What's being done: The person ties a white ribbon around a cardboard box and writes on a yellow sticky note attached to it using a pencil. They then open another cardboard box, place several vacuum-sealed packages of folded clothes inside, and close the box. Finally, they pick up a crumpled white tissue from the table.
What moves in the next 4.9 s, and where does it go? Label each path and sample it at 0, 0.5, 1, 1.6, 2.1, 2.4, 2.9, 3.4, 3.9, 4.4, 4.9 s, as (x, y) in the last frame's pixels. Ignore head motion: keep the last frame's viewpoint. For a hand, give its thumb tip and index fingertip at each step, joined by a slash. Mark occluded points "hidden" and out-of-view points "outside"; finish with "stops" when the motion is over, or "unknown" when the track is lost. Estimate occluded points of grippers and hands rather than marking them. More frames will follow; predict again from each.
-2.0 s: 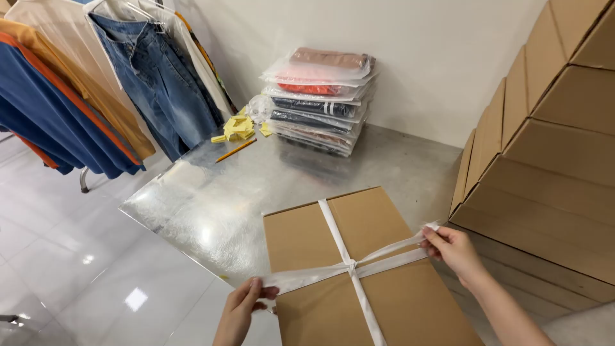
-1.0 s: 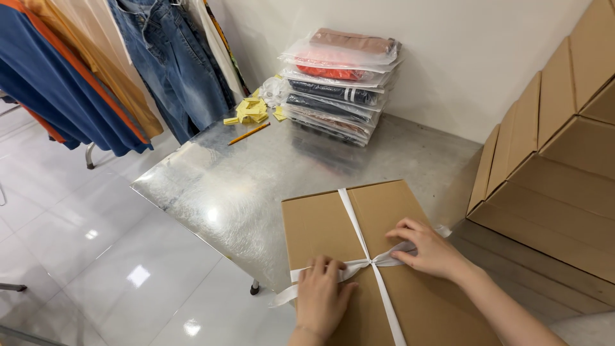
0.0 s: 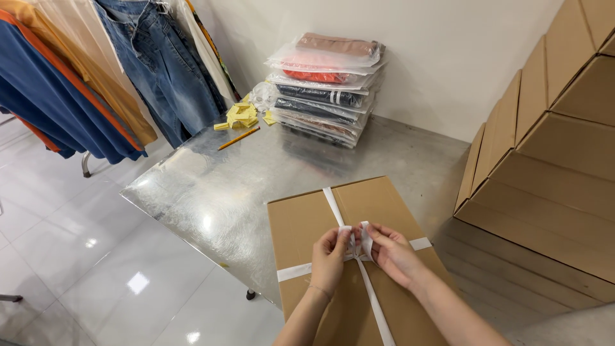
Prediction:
white ribbon: (356, 248) (353, 243) (355, 243) (357, 250) (351, 245) (353, 252) (402, 210) stops
flat brown cardboard box: (360, 263) (360, 263) (360, 263) (360, 263) (360, 263) (360, 263) (360, 263) (361, 259) (368, 251) (385, 223) (379, 207)
left hand: (347, 230)/(357, 230) (355, 244)/(337, 238) (357, 246)/(344, 234) (349, 247)/(351, 237) (342, 245)/(346, 247) (314, 254)/(319, 259) (338, 262)/(330, 233) (309, 315)/(308, 298) (305, 327)/(287, 302) (305, 254)/(305, 248) (151, 201)/(167, 199)
right hand: (368, 228)/(360, 224) (356, 237)/(351, 233) (358, 230)/(353, 228) (363, 247)/(356, 248) (361, 244)/(359, 246) (380, 242)/(379, 245) (407, 261)/(405, 233) (438, 271)/(430, 271) (445, 274)/(440, 278) (441, 253)/(457, 228) (272, 170)/(271, 164)

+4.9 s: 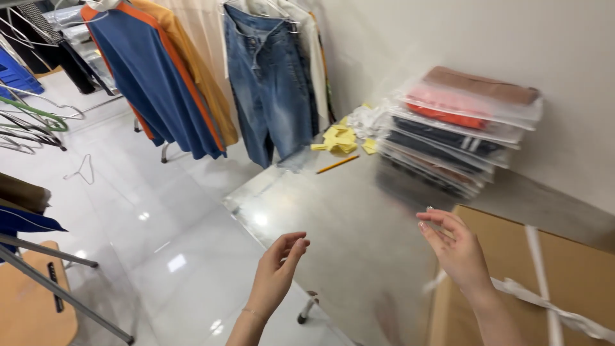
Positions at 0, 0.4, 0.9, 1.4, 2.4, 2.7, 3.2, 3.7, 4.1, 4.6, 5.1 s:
yellow sticky note: hidden hidden hidden hidden (349, 149) (337, 161) (327, 165) (314, 175) (310, 163) (300, 153) (294, 152)
left hand: (302, 242)/(308, 238) (251, 215)/(263, 217) (265, 160)/(273, 164) (320, 129)/(324, 133) (320, 137)/(322, 139) (318, 136)/(322, 134) (322, 165)/(321, 162) (303, 161)/(306, 164) (288, 153)/(296, 149) (287, 139)/(286, 139) (286, 150)/(286, 147)
right hand: (423, 227)/(419, 218) (358, 207)/(354, 205) (332, 177)/(330, 178) (352, 166)/(351, 168) (348, 151)/(352, 149) (336, 161)/(350, 154) (341, 165)/(338, 162) (325, 186)/(330, 183) (326, 177)/(329, 173) (310, 164)/(314, 161) (298, 153)/(308, 147)

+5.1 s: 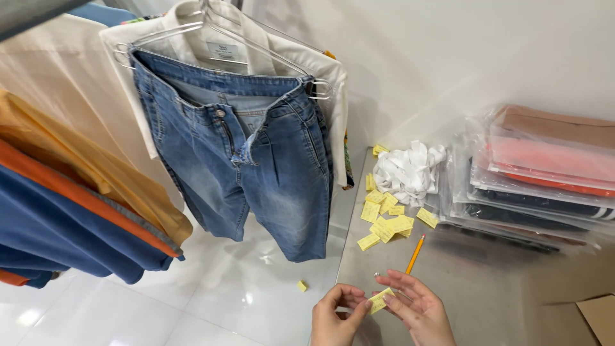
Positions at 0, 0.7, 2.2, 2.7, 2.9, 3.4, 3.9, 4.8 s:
yellow sticky note: (381, 301) (378, 290) outside outside outside outside outside outside
orange pencil: (413, 259) (408, 267) outside outside outside outside outside outside
left hand: (368, 304)/(363, 297) (363, 289)/(366, 295) outside outside outside outside outside outside
right hand: (386, 298)/(387, 275) (404, 265)/(408, 278) outside outside outside outside outside outside

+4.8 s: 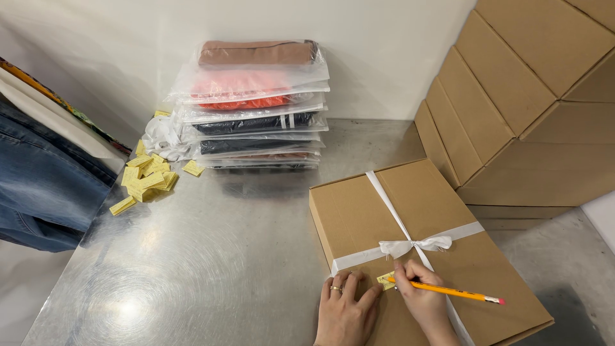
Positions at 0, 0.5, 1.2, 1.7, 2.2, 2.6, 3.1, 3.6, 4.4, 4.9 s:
orange pencil: (446, 290) (445, 290) (446, 290) (450, 291) (464, 293) (455, 291) (467, 294) (458, 300) stops
left hand: (373, 293)/(379, 287) (372, 295)/(379, 286) (372, 295)/(380, 287) (373, 295)/(379, 287) (372, 297)/(378, 286) (369, 298)/(378, 286) (383, 295)/(378, 289) (389, 282)/(387, 280) stops
right hand: (397, 265)/(417, 286) (398, 265)/(419, 285) (401, 265)/(421, 286) (406, 265)/(423, 287) (412, 259)/(425, 286) (405, 263)/(423, 287) (416, 261)/(425, 289) (408, 267)/(426, 291) (413, 269)/(429, 292) (415, 269)/(429, 292)

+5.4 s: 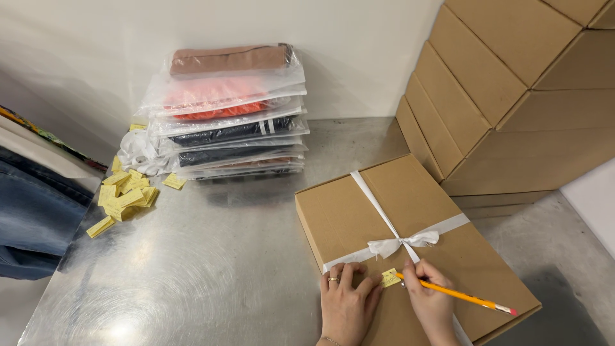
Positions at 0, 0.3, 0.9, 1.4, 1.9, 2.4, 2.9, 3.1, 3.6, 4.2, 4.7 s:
yellow sticky note: (390, 278) (389, 278) (390, 278) (391, 279) (384, 281) (381, 286) (384, 282) stops
orange pencil: (455, 293) (448, 294) (448, 293) (446, 294) (451, 305) (436, 303) (457, 315) (454, 312) (446, 310) (443, 309) (436, 306)
left hand: (380, 282)/(375, 282) (380, 283)/(373, 283) (379, 281)/(373, 282) (379, 281)/(376, 279) (380, 286)/(369, 280) (372, 298)/(373, 281) (372, 290)/(364, 286) (372, 285)/(372, 280) (367, 285)/(375, 274) stops
right hand: (409, 263)/(424, 288) (404, 263)/(421, 287) (409, 266)/(424, 287) (405, 263)/(421, 287) (400, 268)/(409, 295) (387, 274)/(406, 297) (403, 269)/(404, 292) (403, 268)/(407, 291) (391, 273)/(405, 298) (393, 276)/(411, 298) (388, 276)/(406, 299)

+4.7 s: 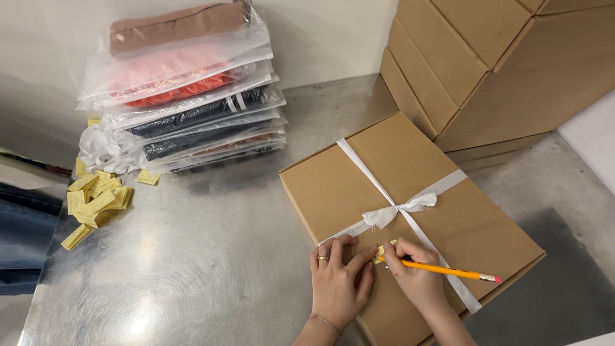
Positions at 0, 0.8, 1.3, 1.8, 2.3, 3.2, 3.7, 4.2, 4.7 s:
orange pencil: (439, 269) (441, 269) (451, 271) (445, 270) (456, 269) (447, 266) (448, 267) stops
right hand: (387, 245)/(408, 266) (391, 245)/(413, 266) (400, 243)/(418, 267) (396, 246)/(417, 268) (400, 241)/(420, 265) (398, 244)/(419, 265) (399, 242)/(420, 265) (403, 243)/(421, 267) (405, 243)/(423, 265)

